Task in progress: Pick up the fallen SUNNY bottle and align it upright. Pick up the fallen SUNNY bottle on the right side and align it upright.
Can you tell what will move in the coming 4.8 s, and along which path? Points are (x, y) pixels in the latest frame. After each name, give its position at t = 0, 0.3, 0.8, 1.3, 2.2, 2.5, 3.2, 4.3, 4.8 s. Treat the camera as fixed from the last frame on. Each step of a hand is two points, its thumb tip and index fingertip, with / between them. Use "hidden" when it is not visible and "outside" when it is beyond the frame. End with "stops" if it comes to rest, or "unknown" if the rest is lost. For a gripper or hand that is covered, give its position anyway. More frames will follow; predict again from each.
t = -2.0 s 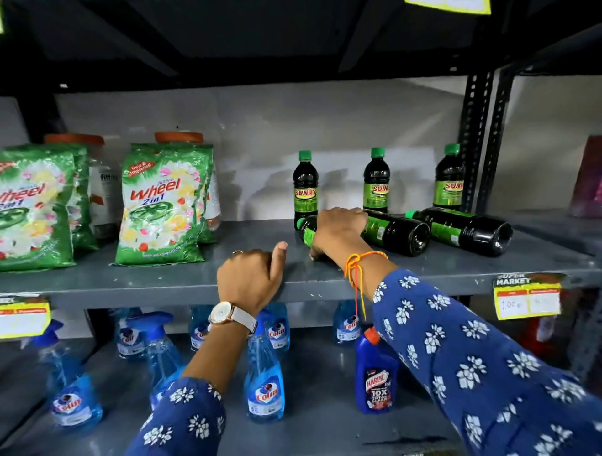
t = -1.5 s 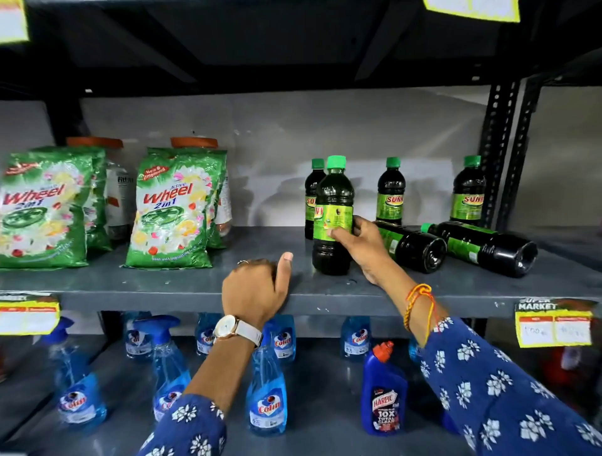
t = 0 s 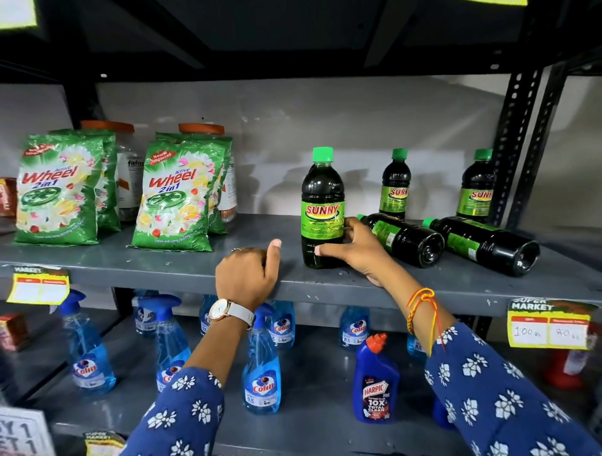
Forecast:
dark SUNNY bottle with green cap: (403, 239) (403, 239) (403, 239) (395, 233) (420, 213) (421, 212) (422, 211) (439, 221) (437, 220)
left hand: (275, 239)/(266, 271) (274, 240)/(263, 271) (275, 240)/(263, 273) (416, 273)/(397, 257) (414, 265)/(382, 275) (413, 267)/(381, 277) (415, 276)/(383, 277) (424, 289)/(382, 278) (420, 287)/(385, 260)
right hand: (313, 249)/(327, 228) (316, 259)/(326, 233) (314, 250)/(325, 224) (381, 241)/(407, 211) (399, 229)/(412, 212) (410, 231)/(422, 212) (403, 237)/(427, 217) (420, 257)/(435, 226) (420, 255)/(440, 222)

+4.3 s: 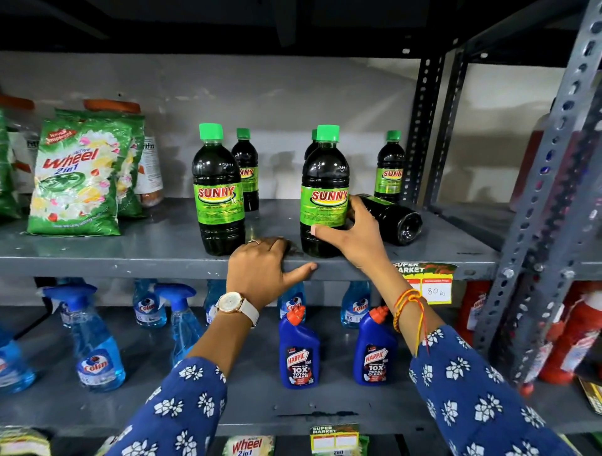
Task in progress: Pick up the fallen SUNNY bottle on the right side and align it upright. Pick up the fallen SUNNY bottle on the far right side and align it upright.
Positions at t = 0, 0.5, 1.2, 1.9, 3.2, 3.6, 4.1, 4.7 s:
dark SUNNY bottle with green cap: (388, 219) (388, 219) (380, 218) (404, 190) (406, 192) (407, 191) (420, 196) (422, 197)
left hand: (315, 260)/(285, 252) (311, 257)/(287, 236) (422, 265)/(378, 248) (398, 245)/(383, 253) (388, 240)/(380, 263) (387, 242)/(379, 264) (383, 244)/(375, 269) (388, 242)/(375, 264)
right hand: (311, 230)/(326, 201) (311, 228)/(333, 197) (364, 206)/(386, 207) (402, 205)/(410, 197) (404, 217)/(417, 197) (403, 216)/(412, 199) (414, 224)/(425, 208) (417, 227)/(425, 208)

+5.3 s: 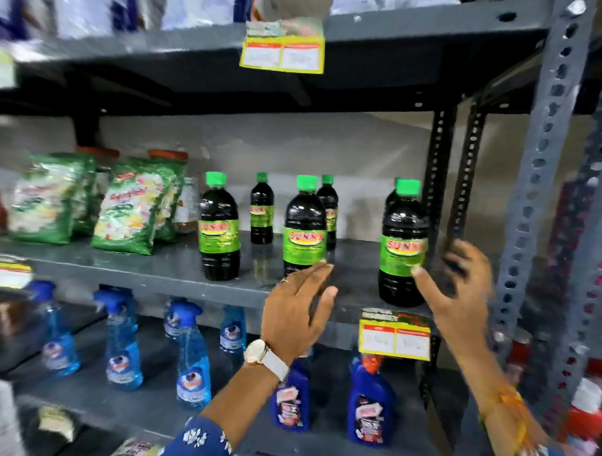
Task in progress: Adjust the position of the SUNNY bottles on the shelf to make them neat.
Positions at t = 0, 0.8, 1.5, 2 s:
left hand: (331, 284)/(330, 265) (238, 266)/(208, 258) (241, 267)/(209, 255) (330, 272)/(268, 238)
right hand: (412, 266)/(449, 242) (284, 278)/(326, 254) (281, 277)/(329, 251) (381, 269)/(456, 236)

